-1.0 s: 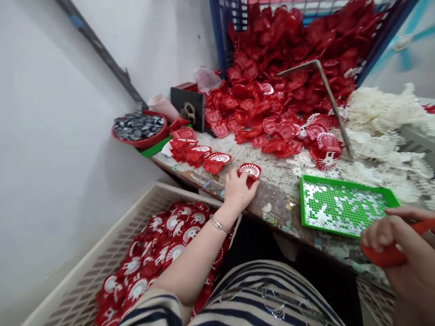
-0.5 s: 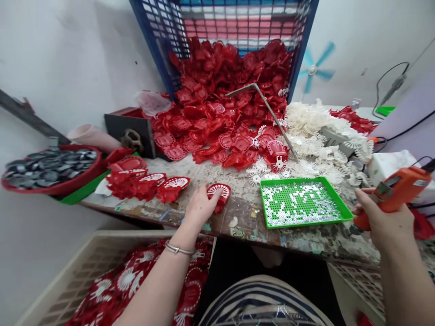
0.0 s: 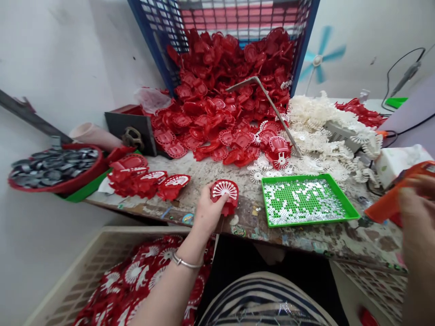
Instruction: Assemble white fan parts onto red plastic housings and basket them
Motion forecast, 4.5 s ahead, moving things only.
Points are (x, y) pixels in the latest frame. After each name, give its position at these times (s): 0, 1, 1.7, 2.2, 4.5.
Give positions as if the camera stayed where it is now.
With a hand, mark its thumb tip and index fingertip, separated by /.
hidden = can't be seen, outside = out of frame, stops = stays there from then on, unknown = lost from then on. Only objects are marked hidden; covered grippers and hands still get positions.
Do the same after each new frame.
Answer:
red plastic housing with white fan: (224, 195) (256, 216) (259, 224) (262, 222) (271, 225)
orange glue gun: (402, 193) (377, 208) (377, 208) (377, 208) (393, 198)
white pronged fan part: (281, 161) (283, 168) (257, 214) (261, 216) (272, 220)
left hand: (227, 193)/(217, 184) (256, 212)/(245, 190) (252, 209)/(251, 197) (255, 212)/(253, 199) (265, 216)/(267, 202)
right hand: (394, 193)/(415, 176) (285, 172)/(284, 174) (274, 225)/(255, 216) (263, 229)/(260, 213) (388, 203)/(432, 193)

